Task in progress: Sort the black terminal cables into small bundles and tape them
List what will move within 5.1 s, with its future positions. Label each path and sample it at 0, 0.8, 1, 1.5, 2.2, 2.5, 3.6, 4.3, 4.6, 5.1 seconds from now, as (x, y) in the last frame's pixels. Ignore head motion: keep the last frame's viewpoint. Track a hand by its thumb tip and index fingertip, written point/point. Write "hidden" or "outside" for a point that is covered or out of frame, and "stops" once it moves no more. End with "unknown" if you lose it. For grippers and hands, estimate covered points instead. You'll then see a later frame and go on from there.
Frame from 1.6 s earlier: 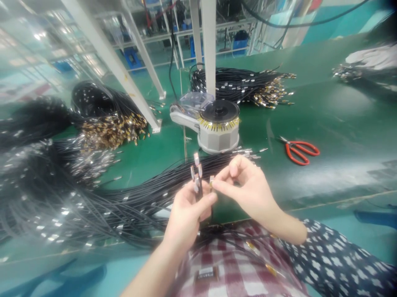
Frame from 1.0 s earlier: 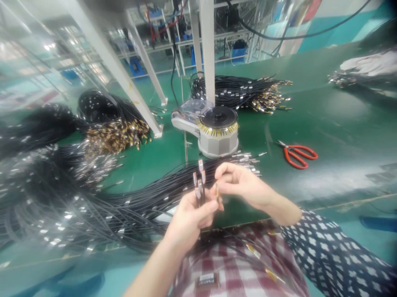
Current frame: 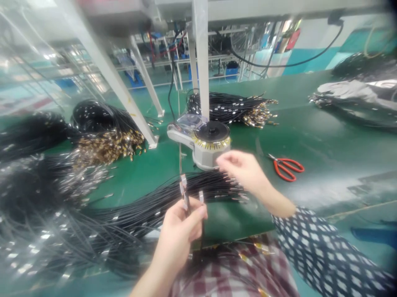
small bunch of black terminal cables: (189, 206) (189, 208) (187, 210) (186, 211) (187, 214) (188, 213) (188, 211) (188, 215) (190, 212) (201, 211)
piece of yellow tape: hidden (225, 141) (228, 136) (220, 159) (205, 206) (204, 208) (200, 206) (203, 209) hidden hidden
piece of yellow tape: hidden hidden hidden hidden hidden hidden hidden (207, 196) (203, 200) (207, 174)
left hand: (210, 206)/(202, 211) (207, 206)/(200, 213) (207, 207)/(199, 213) (206, 211)/(200, 202) (207, 213)/(202, 203) (205, 210)/(202, 203) (204, 211)/(198, 215) (209, 214)/(203, 219) (211, 219)/(207, 221) (209, 208)/(215, 216)
right hand: (220, 162)/(221, 165) (228, 137)/(230, 139) (226, 140)/(228, 139) (207, 206)/(214, 209) (207, 208)/(213, 212) (206, 207)/(211, 212) (204, 203)/(209, 212) (203, 209)/(208, 212) (205, 213)/(206, 216) (208, 185)/(206, 187)

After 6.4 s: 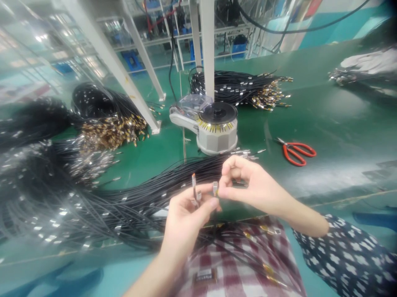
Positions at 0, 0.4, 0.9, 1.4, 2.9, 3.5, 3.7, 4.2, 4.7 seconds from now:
small bunch of black terminal cables: (199, 201) (199, 202) (198, 200) (200, 200) (199, 200) (203, 190) stops
piece of yellow tape: (218, 192) (218, 193) (215, 193) (213, 192) (212, 193) (243, 185) stops
left hand: (219, 197)/(216, 188) (219, 198)/(217, 189) (215, 194)/(214, 189) (218, 198)/(206, 194) (218, 198)/(212, 206) (213, 188)/(214, 194) (208, 187)/(214, 190) (206, 184)/(204, 188) (207, 187)/(203, 193)
right hand: (219, 193)/(228, 179) (218, 193)/(228, 179) (216, 190)/(228, 181) (219, 185)/(225, 181) (213, 191)/(226, 176) (230, 153)/(232, 150) (231, 145)/(233, 144) (237, 129)/(238, 130) (231, 118)/(233, 123)

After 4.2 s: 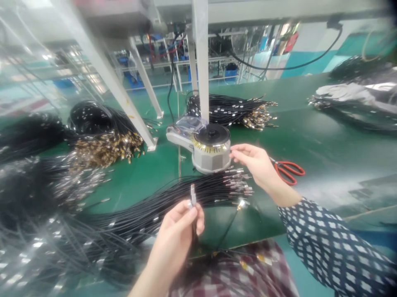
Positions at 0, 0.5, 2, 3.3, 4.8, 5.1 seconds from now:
small bunch of black terminal cables: (194, 214) (196, 216) (188, 227) (191, 229) (189, 224) (187, 223)
piece of yellow tape: hidden (226, 142) (210, 192) (203, 214) (196, 212) (194, 212)
left hand: (201, 208)/(199, 212) (202, 212)/(198, 217) (205, 216)/(200, 214) (208, 219)/(204, 209) (197, 215)/(195, 207) (198, 214)/(192, 204)
right hand: (230, 151)/(232, 151) (224, 141)/(226, 145) (209, 201)/(215, 203) (208, 216)/(214, 219) (200, 210)/(203, 215) (204, 209)/(208, 216)

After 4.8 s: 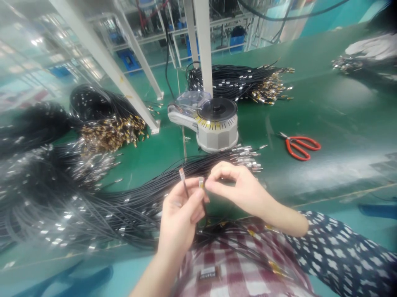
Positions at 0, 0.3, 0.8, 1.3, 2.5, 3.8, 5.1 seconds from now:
small bunch of black terminal cables: (195, 198) (194, 197) (196, 198) (196, 198) (196, 195) (195, 199) (185, 209)
left hand: (203, 189)/(201, 182) (204, 189)/(198, 180) (206, 191)/(201, 181) (205, 191)/(201, 182) (203, 184)/(203, 183) (210, 196)/(207, 202) (200, 197)/(199, 187)
right hand: (206, 185)/(210, 190) (210, 184)/(215, 190) (205, 186)/(212, 192) (205, 187)/(212, 193) (205, 186)/(210, 195) (207, 192)/(207, 191) (221, 177)/(219, 189)

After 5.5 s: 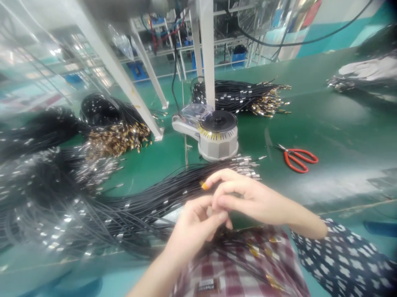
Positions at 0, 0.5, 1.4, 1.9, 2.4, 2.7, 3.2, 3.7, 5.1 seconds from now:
small bunch of black terminal cables: (208, 216) (216, 208) (219, 212) (220, 211) (216, 212) (212, 209) stops
piece of yellow tape: (204, 186) (227, 195) (226, 199) (227, 199) (224, 198) (218, 195) (220, 195) (217, 197) (215, 195)
left hand: (229, 209)/(228, 218) (225, 203)/(223, 191) (228, 208)/(228, 193) (228, 207)/(228, 198) (219, 197)/(219, 208) (213, 196)/(215, 205) (220, 198)/(216, 199) (219, 200)/(216, 201) (218, 197)/(214, 203)
right hand: (218, 201)/(216, 213) (228, 197)/(231, 185) (235, 199)/(235, 193) (236, 198)/(237, 190) (231, 191)/(235, 187) (225, 186)/(223, 191) (226, 195)/(230, 203) (220, 195)/(224, 200) (217, 192)/(221, 201)

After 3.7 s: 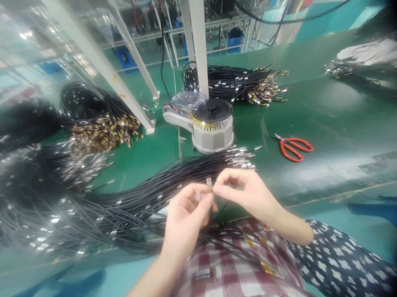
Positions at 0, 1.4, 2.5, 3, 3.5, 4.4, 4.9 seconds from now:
small bunch of black terminal cables: (208, 201) (207, 200) (196, 203) (190, 197) (194, 198) (198, 200) (200, 201)
piece of yellow tape: (211, 190) (209, 188) (237, 182) hidden hidden hidden hidden
piece of yellow tape: hidden hidden hidden (201, 149) (207, 185) (204, 188) (203, 190)
left hand: (213, 193)/(210, 194) (212, 190)/(209, 196) (210, 190)/(213, 196) (194, 186)/(200, 189) (207, 190)/(202, 198) (201, 192)/(199, 182) (204, 194)/(203, 184)
right hand: (214, 188)/(218, 193) (210, 185)/(215, 194) (213, 154)/(211, 153) (200, 152)/(202, 163) (206, 175)/(216, 198) (201, 190)/(206, 193) (201, 192)/(206, 195)

